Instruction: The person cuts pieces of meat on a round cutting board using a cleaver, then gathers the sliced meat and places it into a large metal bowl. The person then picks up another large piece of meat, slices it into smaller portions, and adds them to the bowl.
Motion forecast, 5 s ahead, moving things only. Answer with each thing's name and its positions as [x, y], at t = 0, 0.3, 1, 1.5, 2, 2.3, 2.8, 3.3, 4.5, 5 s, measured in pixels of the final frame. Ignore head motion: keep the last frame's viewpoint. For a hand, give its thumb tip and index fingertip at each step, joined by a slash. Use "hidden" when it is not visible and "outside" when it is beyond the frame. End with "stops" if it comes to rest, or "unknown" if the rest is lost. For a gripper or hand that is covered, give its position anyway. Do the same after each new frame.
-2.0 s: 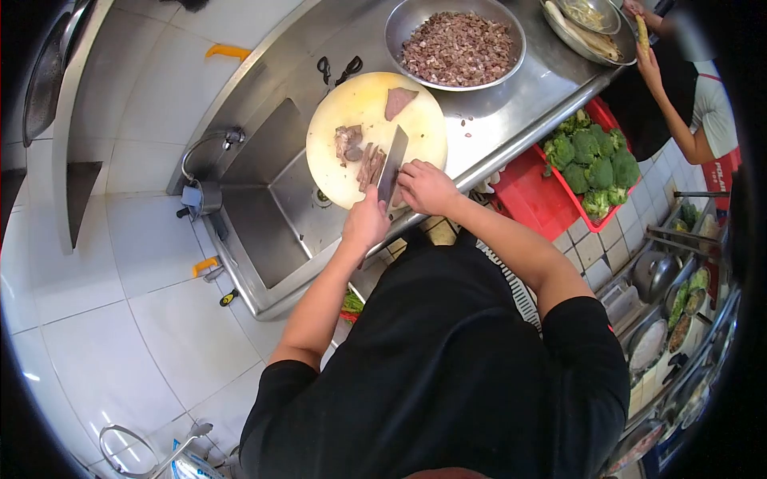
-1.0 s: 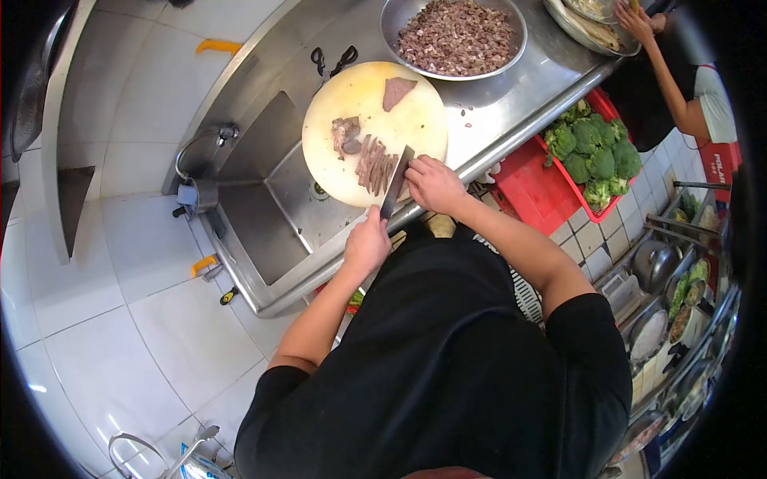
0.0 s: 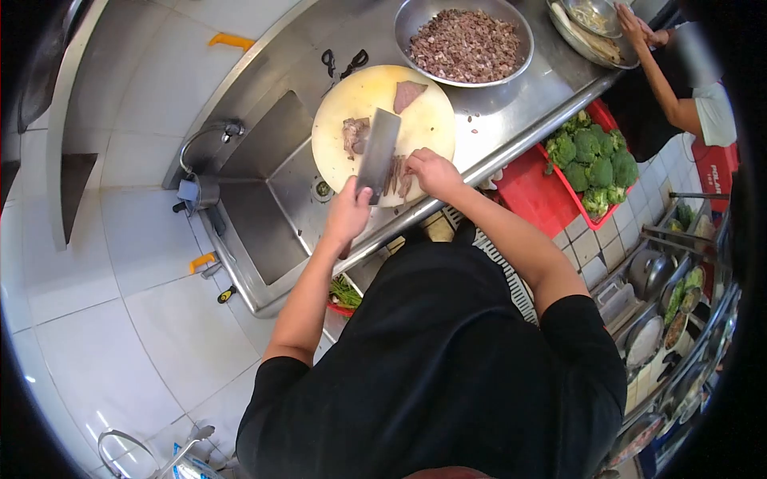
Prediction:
steel cleaver with wooden handle: [379, 153] [354, 146] [328, 148] [341, 165] [347, 165] [346, 167] [337, 176] [345, 172] [360, 161] [363, 166]
bunch of cut meat strips and bits: [397, 176] [386, 170] [384, 174] [377, 168] [377, 165] [375, 169] [372, 169] [369, 169] [372, 169] [376, 170]
left hand: [368, 190]/[361, 180] [338, 178]/[331, 177] [320, 182]/[316, 180] [331, 198]/[327, 194] [340, 201]/[334, 196] [339, 202]/[333, 196] [329, 214]/[326, 206] [336, 214]/[331, 208] [352, 198]/[345, 192] [354, 206]/[347, 202]
right hand: [417, 172]/[411, 169] [415, 182]/[402, 168] [390, 193]/[393, 155] [376, 189]/[383, 147] [377, 183]/[385, 142] [370, 182]/[382, 157] [370, 181]/[372, 152] [372, 179]/[369, 164] [377, 172]/[376, 166] [382, 172]/[382, 166]

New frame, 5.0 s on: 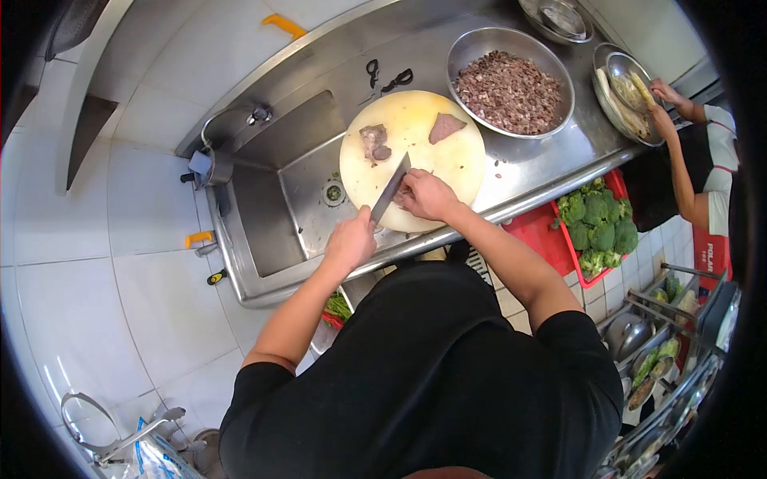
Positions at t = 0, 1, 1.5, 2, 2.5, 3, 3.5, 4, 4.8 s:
steel cleaver with wooden handle: [391, 188] [409, 183] [412, 184] [411, 185] [406, 195] [409, 202] [420, 190] [426, 181] [431, 183]
bunch of cut meat strips and bits: [401, 194] [408, 197] [412, 198] [408, 191] [407, 193] [410, 192] [411, 190] [414, 190] [418, 189]
left hand: [374, 224]/[367, 219] [394, 217]/[386, 212] [398, 220]/[388, 213] [394, 217]/[386, 211] [386, 231]/[379, 225] [393, 238]/[386, 230] [406, 224]/[397, 217] [409, 216]/[401, 207] [413, 218]/[404, 209]
right hand: [407, 198]/[408, 191] [416, 199]/[419, 195] [420, 199]/[422, 196] [411, 210]/[418, 189] [421, 202]/[422, 196] [424, 204]/[425, 198] [429, 203]/[430, 197] [435, 203]/[435, 196] [439, 206]/[438, 200]

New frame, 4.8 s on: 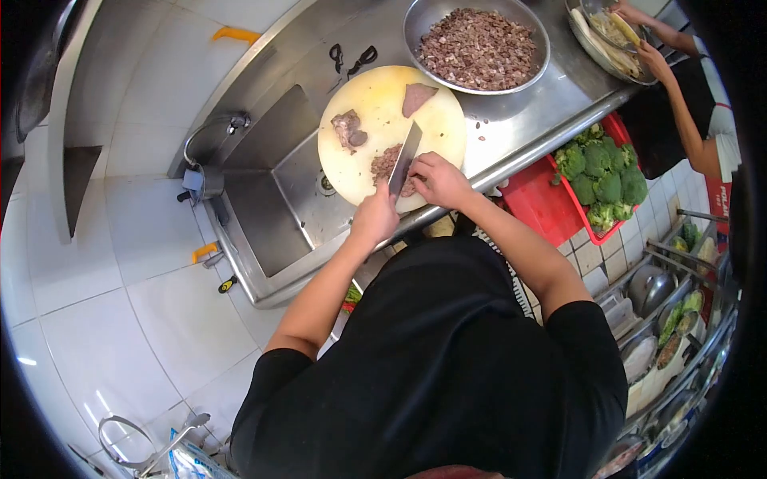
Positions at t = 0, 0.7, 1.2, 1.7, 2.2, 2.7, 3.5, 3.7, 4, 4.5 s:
steel cleaver with wooden handle: [405, 159] [402, 186] [400, 185] [403, 165] [402, 165] [402, 163] [407, 177] [412, 177] [409, 184] [396, 169]
left hand: [392, 197]/[383, 190] [391, 221]/[381, 215] [387, 221]/[377, 215] [387, 200]/[379, 192] [384, 198]/[375, 189] [383, 201]/[376, 193] [388, 218]/[380, 207] [399, 213]/[390, 205] [392, 221]/[383, 211] [383, 207]/[374, 201]
right hand: [416, 181]/[416, 175] [419, 178]/[421, 170] [414, 191]/[417, 173] [409, 198]/[410, 189] [409, 193]/[416, 184] [419, 180]/[420, 173] [426, 178]/[426, 173] [426, 179]/[428, 176] [431, 178]/[433, 174] [426, 185]/[425, 174]

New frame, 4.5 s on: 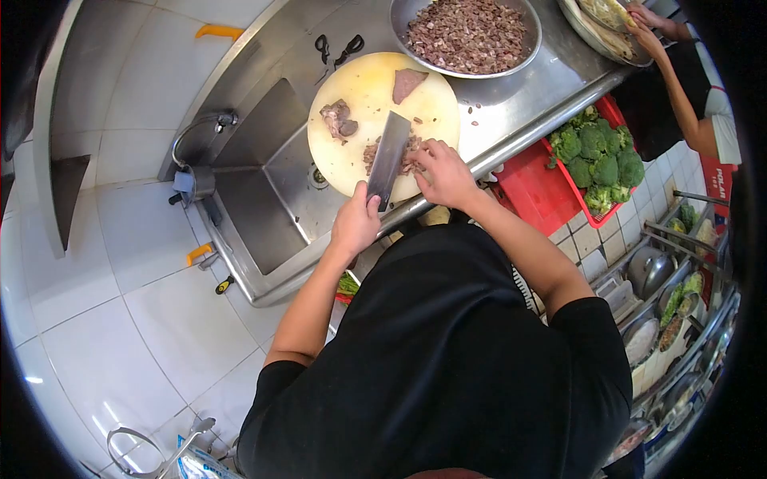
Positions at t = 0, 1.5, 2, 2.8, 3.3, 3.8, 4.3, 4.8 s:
steel cleaver with wooden handle: [388, 158] [397, 179] [404, 182] [413, 179] [407, 175] [365, 164] [378, 181] [318, 196]
left hand: [376, 198]/[367, 192] [380, 218]/[372, 212] [387, 222]/[379, 214] [399, 214]/[391, 210] [394, 209]/[386, 204] [356, 202]/[350, 197] [366, 219]/[360, 214] [322, 221]/[324, 217]
right hand: [419, 173]/[418, 162] [422, 169]/[423, 161] [431, 164]/[430, 161] [437, 170]/[435, 165] [424, 120]/[424, 113] [414, 134]/[417, 131] [406, 169]/[410, 164] [390, 156]/[414, 116]

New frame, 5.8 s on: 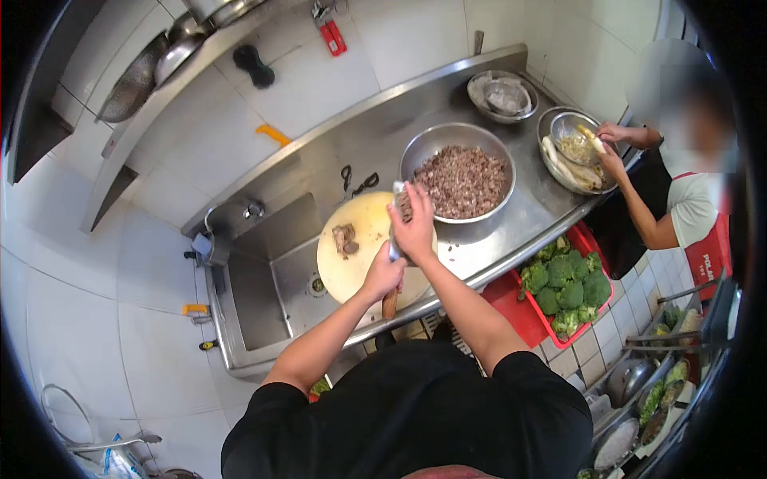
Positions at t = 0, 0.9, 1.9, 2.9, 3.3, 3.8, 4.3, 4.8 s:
steel cleaver with wooden handle: [398, 223] [361, 283] [355, 294] [343, 282] [350, 272] [290, 244] [270, 291] [280, 282]
flat triangular slab of meat: [402, 220] [402, 220] [398, 221] [380, 267] stops
black-handled scissors: [356, 183] [356, 183] [356, 183] [356, 183] [356, 183] [356, 183] [347, 177] [333, 105]
left hand: [404, 261]/[403, 248] [361, 308]/[359, 304] [351, 317]/[352, 317] [329, 301]/[328, 302] [337, 303]/[337, 289] [294, 274]/[290, 269] [280, 310]/[277, 310] [286, 305]/[286, 305]
right hand: [392, 208]/[409, 186] [457, 262]/[451, 245] [405, 220]/[394, 203] [386, 274]/[388, 247] [396, 270]/[396, 255] [330, 189]/[348, 190] [348, 193]/[358, 191] [332, 131]/[333, 134]

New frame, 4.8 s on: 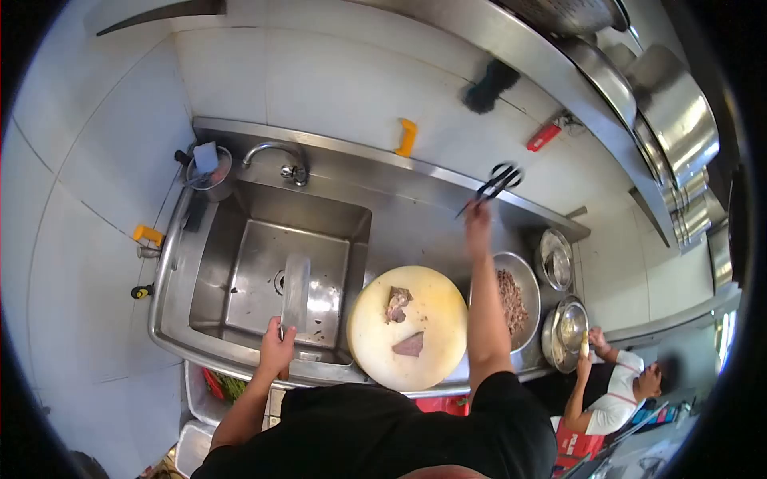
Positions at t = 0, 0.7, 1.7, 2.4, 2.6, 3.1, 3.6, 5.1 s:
steel cleaver with wooden handle: [295, 295] [288, 297] [401, 328] [396, 352] [395, 349] [396, 349] [400, 354] [400, 369]
flat triangular slab of meat: [410, 345] [410, 345] [411, 346] [401, 363] [400, 366] [399, 364] [394, 364] [406, 358]
black-handled scissors: [494, 186] [524, 117] hidden hidden hidden hidden hidden hidden
left hand: [292, 327]/[287, 323] [284, 330]/[280, 326] [371, 349]/[368, 339] [368, 366]/[365, 357] [367, 369]/[363, 360] [369, 369]/[364, 361] [374, 377]/[370, 369] [373, 386]/[370, 378]
right hand: [471, 202]/[467, 204] [516, 126]/[509, 130] [415, 348]/[420, 340] [407, 369]/[411, 358] [407, 372]/[408, 360] [402, 369]/[407, 362] [397, 369]/[398, 364] [409, 370]/[411, 367]

